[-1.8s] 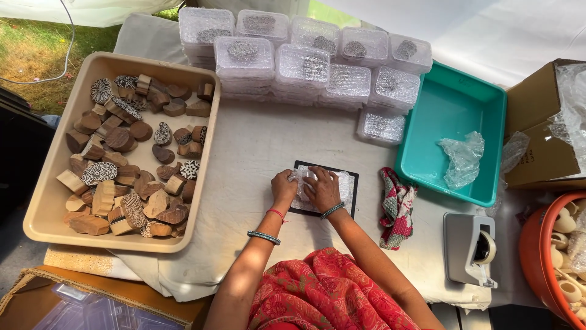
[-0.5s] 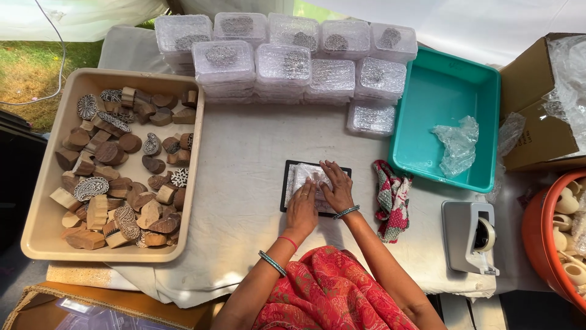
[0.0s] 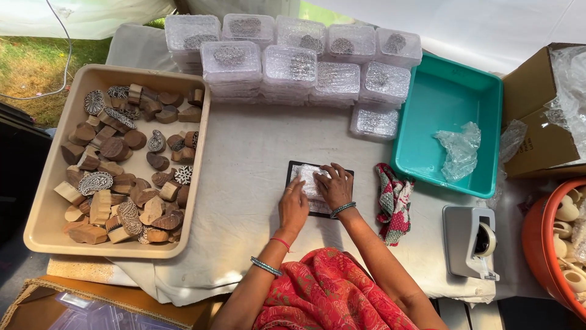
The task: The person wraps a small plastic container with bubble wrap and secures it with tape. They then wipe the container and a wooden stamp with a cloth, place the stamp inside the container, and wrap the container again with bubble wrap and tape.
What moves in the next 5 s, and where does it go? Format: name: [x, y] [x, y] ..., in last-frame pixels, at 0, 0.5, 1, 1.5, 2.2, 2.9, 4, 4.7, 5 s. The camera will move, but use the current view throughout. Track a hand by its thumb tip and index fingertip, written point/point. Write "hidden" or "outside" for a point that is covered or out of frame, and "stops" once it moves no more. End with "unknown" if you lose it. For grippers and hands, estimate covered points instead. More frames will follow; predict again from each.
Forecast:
left hand: [303, 194]/[304, 182] [309, 195]/[308, 175] [304, 186]/[302, 167] [307, 188]/[307, 173] [310, 190]/[310, 174] [307, 189]/[307, 173] [307, 187]/[307, 171] [310, 188]/[310, 171] [305, 186]/[305, 170]
right hand: [317, 182]/[315, 176] [326, 179]/[326, 166] [315, 192]/[315, 177] [344, 183]/[347, 173] [324, 199]/[325, 186] [504, 277]/[508, 277] [496, 279]/[492, 284] [508, 310]/[513, 311] [438, 224]/[437, 224]

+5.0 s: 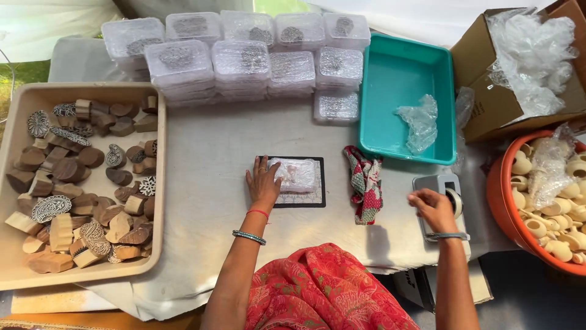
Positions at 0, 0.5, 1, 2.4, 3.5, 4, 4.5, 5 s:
left hand: [280, 179]/[278, 163] [284, 181]/[281, 163] [285, 182]/[282, 163] [286, 184]/[284, 172] [286, 186]/[283, 171] [282, 189]/[284, 170] [281, 192]/[284, 170] [280, 172]/[273, 164]
right hand: [411, 197]/[410, 198] [288, 164]/[292, 164] [291, 167]/[299, 162] [463, 228]/[462, 227] [403, 206]/[404, 207] [292, 169]/[297, 169] [294, 173]/[312, 160] [315, 167]/[323, 161]

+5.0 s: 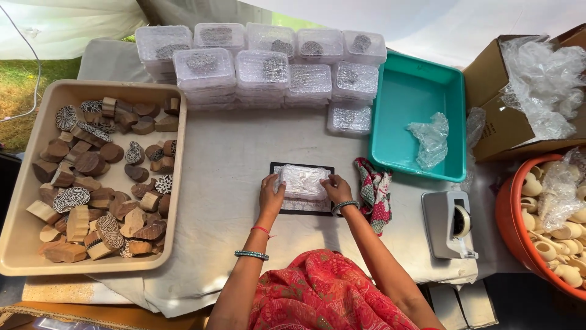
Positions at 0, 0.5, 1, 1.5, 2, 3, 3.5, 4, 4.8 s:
bubble-wrapped plastic container: [305, 182] [304, 176] [302, 169] [305, 174] [300, 181] [329, 81] [321, 75] [322, 75] [312, 72]
left hand: [287, 184]/[280, 175] [289, 186]/[288, 184] [300, 177]/[292, 157] [300, 183]/[291, 163] [269, 170]/[262, 167] [274, 206]/[282, 206] [275, 209]/[284, 211] [275, 210]/[284, 212] [266, 209]/[268, 204]
right hand: [321, 180]/[330, 175] [330, 202]/[324, 181] [304, 177]/[312, 155] [306, 179]/[315, 158] [314, 180]/[324, 164] [346, 84]/[350, 88] [339, 78]/[345, 87] [347, 87]/[348, 92] [357, 204]/[370, 184]

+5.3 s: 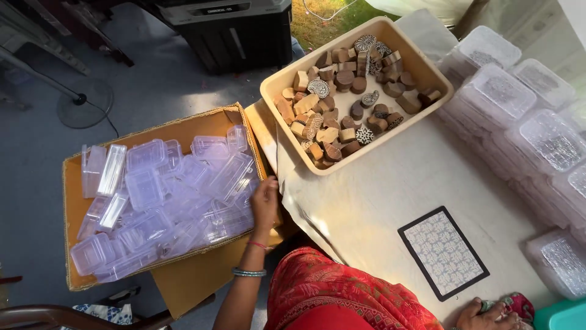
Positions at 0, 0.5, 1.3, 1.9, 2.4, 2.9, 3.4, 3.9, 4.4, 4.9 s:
clear hinged plastic container: hidden [254, 201] [253, 207] [442, 246] [468, 256] [466, 256] [433, 271] [449, 259] [440, 277] [444, 263]
red and green patterned cloth: [511, 309] [517, 314] [527, 323] [519, 323] outside outside outside outside [510, 260] [525, 252]
left hand: [279, 187]/[277, 180] [263, 210]/[251, 201] [253, 219]/[239, 186] [440, 231]/[445, 221] [450, 265]/[440, 223] [451, 263]/[461, 225] [445, 238]/[452, 253] [446, 227]/[449, 240] [458, 252]/[464, 251] [458, 235]/[464, 237]

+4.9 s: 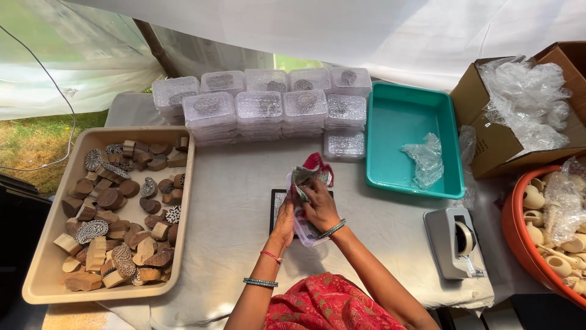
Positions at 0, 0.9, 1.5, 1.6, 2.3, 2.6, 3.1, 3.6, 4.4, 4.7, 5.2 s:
clear hinged plastic container: [308, 220] [301, 212] [307, 193] [305, 188] [310, 189] [302, 180] [305, 184] [304, 185] [311, 188] [303, 187] [297, 185]
red and green patterned cloth: [312, 176] [315, 180] [322, 196] [322, 190] [319, 220] [304, 214] [315, 210] [355, 200] [319, 235] [339, 199] [342, 183]
left hand: [292, 198]/[299, 192] [289, 193]/[298, 189] [285, 182]/[296, 173] [289, 181]/[300, 171] [295, 179]/[307, 177] [281, 167]/[295, 169] [287, 165]/[296, 174] [267, 175]/[283, 179] [282, 178]/[293, 171] [277, 177]/[288, 176] [298, 193]/[297, 192]
right hand: [307, 202]/[302, 185] [310, 206]/[313, 190] [315, 210]/[318, 203] [308, 213]/[310, 205] [313, 211]/[317, 206] [302, 227]/[303, 220] [315, 229]/[307, 217] [365, 203]/[361, 188] [327, 200]/[317, 190] [348, 189]/[335, 178] [330, 195]/[338, 181]

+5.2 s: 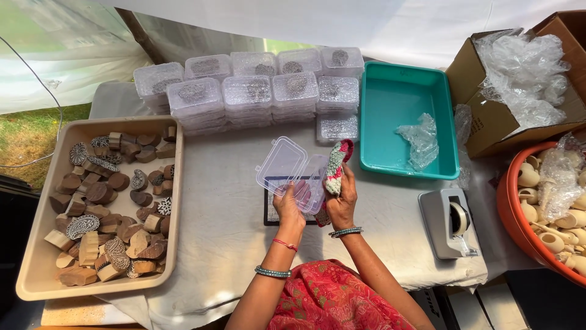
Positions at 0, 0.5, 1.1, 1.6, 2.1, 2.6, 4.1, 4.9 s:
clear hinged plastic container: [292, 176] [282, 171] [298, 169] [304, 174] [310, 180] [311, 190] [306, 221] [307, 203]
red and green patterned cloth: [335, 171] [301, 235] [318, 198] [333, 169] [351, 193] [297, 201] [289, 194] [338, 186]
left hand: [293, 184]/[291, 183] [277, 183]/[275, 177] [290, 183]/[296, 179] [302, 192]/[305, 187] [293, 185]/[296, 174] [278, 190]/[279, 177] [295, 197]/[292, 196] [298, 192]/[296, 184]
right hand: [324, 184]/[331, 170] [318, 242]/[310, 228] [319, 216]/[310, 203] [324, 186]/[331, 167] [371, 177]/[367, 170] [296, 219]/[285, 201] [306, 209]/[297, 196] [333, 208]/[333, 196]

